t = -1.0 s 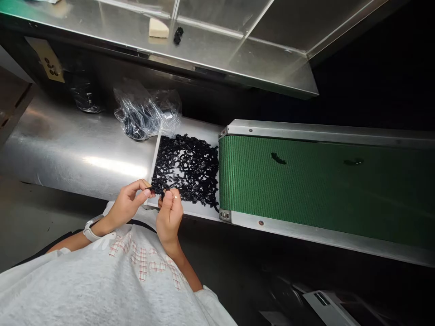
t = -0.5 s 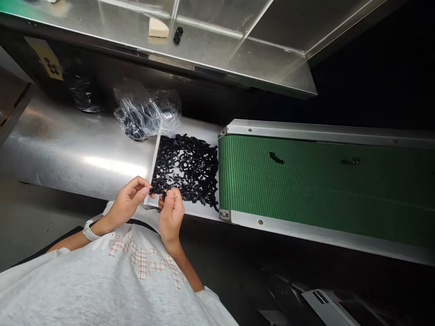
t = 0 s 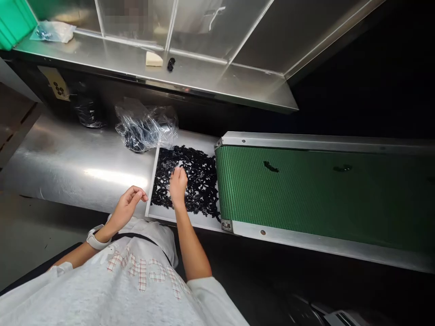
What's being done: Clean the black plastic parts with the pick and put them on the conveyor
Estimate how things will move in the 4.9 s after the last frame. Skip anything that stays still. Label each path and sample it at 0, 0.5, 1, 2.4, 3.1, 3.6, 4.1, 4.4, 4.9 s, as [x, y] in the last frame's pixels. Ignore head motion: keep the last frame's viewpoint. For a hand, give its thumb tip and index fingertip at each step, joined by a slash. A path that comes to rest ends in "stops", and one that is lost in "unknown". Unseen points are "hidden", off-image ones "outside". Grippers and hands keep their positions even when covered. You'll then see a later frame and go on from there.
thin metal pick: hidden hidden hidden hidden hidden hidden [193, 207] [197, 223] [206, 233]
small bunch of curved black plastic parts: hidden hidden hidden [169, 196] [169, 199] [166, 203] [161, 202] [163, 212] [165, 215]
left hand: [146, 190]/[144, 196] [142, 190]/[140, 196] [161, 195]/[157, 199] [169, 195]/[171, 197] [167, 193]/[171, 200] [162, 198]/[166, 207] [154, 198]/[158, 204] [153, 207]/[157, 215] [155, 213]/[162, 221]
right hand: [178, 161]/[171, 173] [162, 151]/[166, 149] [159, 195]/[164, 192] [167, 200]/[170, 203] [171, 204]/[171, 205] [168, 210]/[169, 214] [202, 207]/[186, 205] [224, 221]/[205, 221] [206, 237]/[200, 227]

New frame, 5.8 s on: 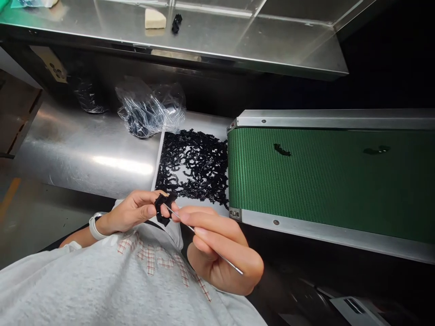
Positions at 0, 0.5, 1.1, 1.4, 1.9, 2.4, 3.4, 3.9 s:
thin metal pick: [203, 238] [199, 234] [195, 230] [193, 225] [197, 224] stops
left hand: [157, 207]/[167, 220] [157, 207]/[168, 215] [159, 205]/[169, 215] [162, 204]/[171, 212] [163, 205]/[173, 213] [164, 206]/[173, 215] stops
right hand: [194, 237]/[187, 240] [195, 233]/[184, 230] [188, 222]/[179, 221] [189, 217]/[176, 217] [196, 219]/[180, 219] [192, 218]/[182, 220] [196, 217]/[178, 220] [191, 218]/[187, 223]

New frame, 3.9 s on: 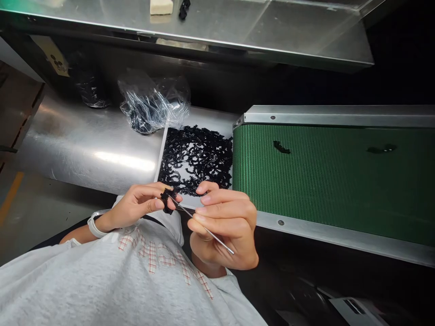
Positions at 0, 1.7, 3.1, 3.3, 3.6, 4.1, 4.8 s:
thin metal pick: [201, 225] [188, 189] [221, 236] [217, 235] [218, 234] [214, 235] [214, 227]
right hand: [194, 217]/[190, 222] [167, 198]/[168, 201] [206, 223]/[198, 220] [193, 218]/[188, 215] [196, 218]/[190, 214] [196, 216]/[190, 214] [199, 209]/[191, 213]

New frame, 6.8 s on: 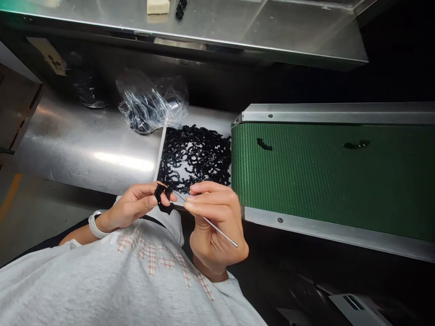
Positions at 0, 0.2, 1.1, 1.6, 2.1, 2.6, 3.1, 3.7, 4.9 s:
thin metal pick: [205, 218] [209, 221] [188, 182] [190, 182] [190, 182] [196, 186] [210, 213] [215, 222] hidden
small bunch of curved black plastic parts: [164, 197] [164, 200] [163, 202] [163, 201] [167, 204] [166, 207] [169, 213] [177, 214] [168, 196]
left hand: [159, 198]/[166, 207] [159, 198]/[166, 208] [155, 196]/[158, 208] [155, 194]/[155, 207] [158, 197]/[164, 210] [157, 198]/[163, 209] [158, 204]/[168, 218] [166, 202]/[177, 220] [159, 204]/[167, 208]
right hand: [197, 204]/[183, 206] [198, 207]/[183, 207] [171, 190]/[173, 196] [171, 193]/[171, 194] [171, 188]/[176, 196] [187, 191]/[177, 195] [200, 209]/[178, 215] [200, 234]/[182, 219] [166, 203]/[162, 208]

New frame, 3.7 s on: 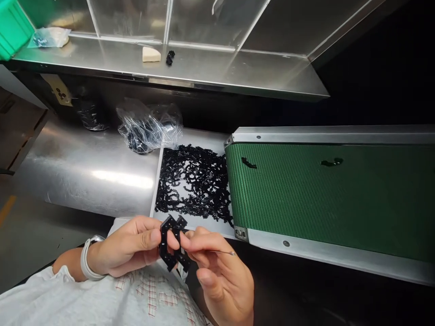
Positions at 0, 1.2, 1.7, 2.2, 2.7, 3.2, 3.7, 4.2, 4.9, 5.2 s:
thin metal pick: [211, 251] hidden hidden hidden hidden hidden [188, 231] [189, 227] [200, 225] [189, 232]
small bunch of curved black plastic parts: [173, 243] [165, 220] [169, 217] [163, 219] [166, 217] [165, 218] [160, 214] [161, 218] [160, 223] [159, 217]
left hand: [161, 230]/[173, 250] [155, 230]/[164, 234] [155, 214]/[170, 208] [156, 215]/[165, 217] [158, 215]/[169, 217] [160, 220]/[171, 225] [159, 214]/[167, 216] [163, 217]/[168, 219] [163, 220]/[161, 229] [160, 213]/[165, 224]
right hand: [197, 265]/[178, 247] [162, 228]/[159, 233] [173, 220]/[173, 219] [169, 217]/[170, 220] [171, 215]/[170, 217] [168, 213]/[170, 216] [171, 224]/[170, 221] [164, 218]/[164, 203] [173, 210]/[170, 217] [171, 222]/[172, 228]

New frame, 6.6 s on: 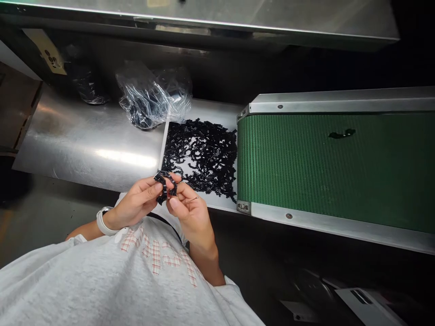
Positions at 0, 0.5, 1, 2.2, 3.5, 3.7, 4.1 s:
thin metal pick: [194, 194] [202, 185] [195, 188] hidden hidden [195, 181] [197, 176]
small bunch of curved black plastic parts: [166, 186] [167, 188] [166, 191] [161, 175] [163, 171] [166, 172] [170, 176]
left hand: [165, 183]/[170, 190] [171, 183]/[171, 200] [171, 187]/[172, 203] [162, 169]/[164, 174] [161, 166]/[166, 171] [164, 167]/[167, 174] [168, 171]/[172, 178]
right hand: [169, 195]/[168, 198] [181, 179]/[173, 175] [171, 182]/[165, 184] [166, 181]/[164, 186] [164, 182]/[157, 193] [177, 170]/[174, 176] [175, 167]/[176, 171]

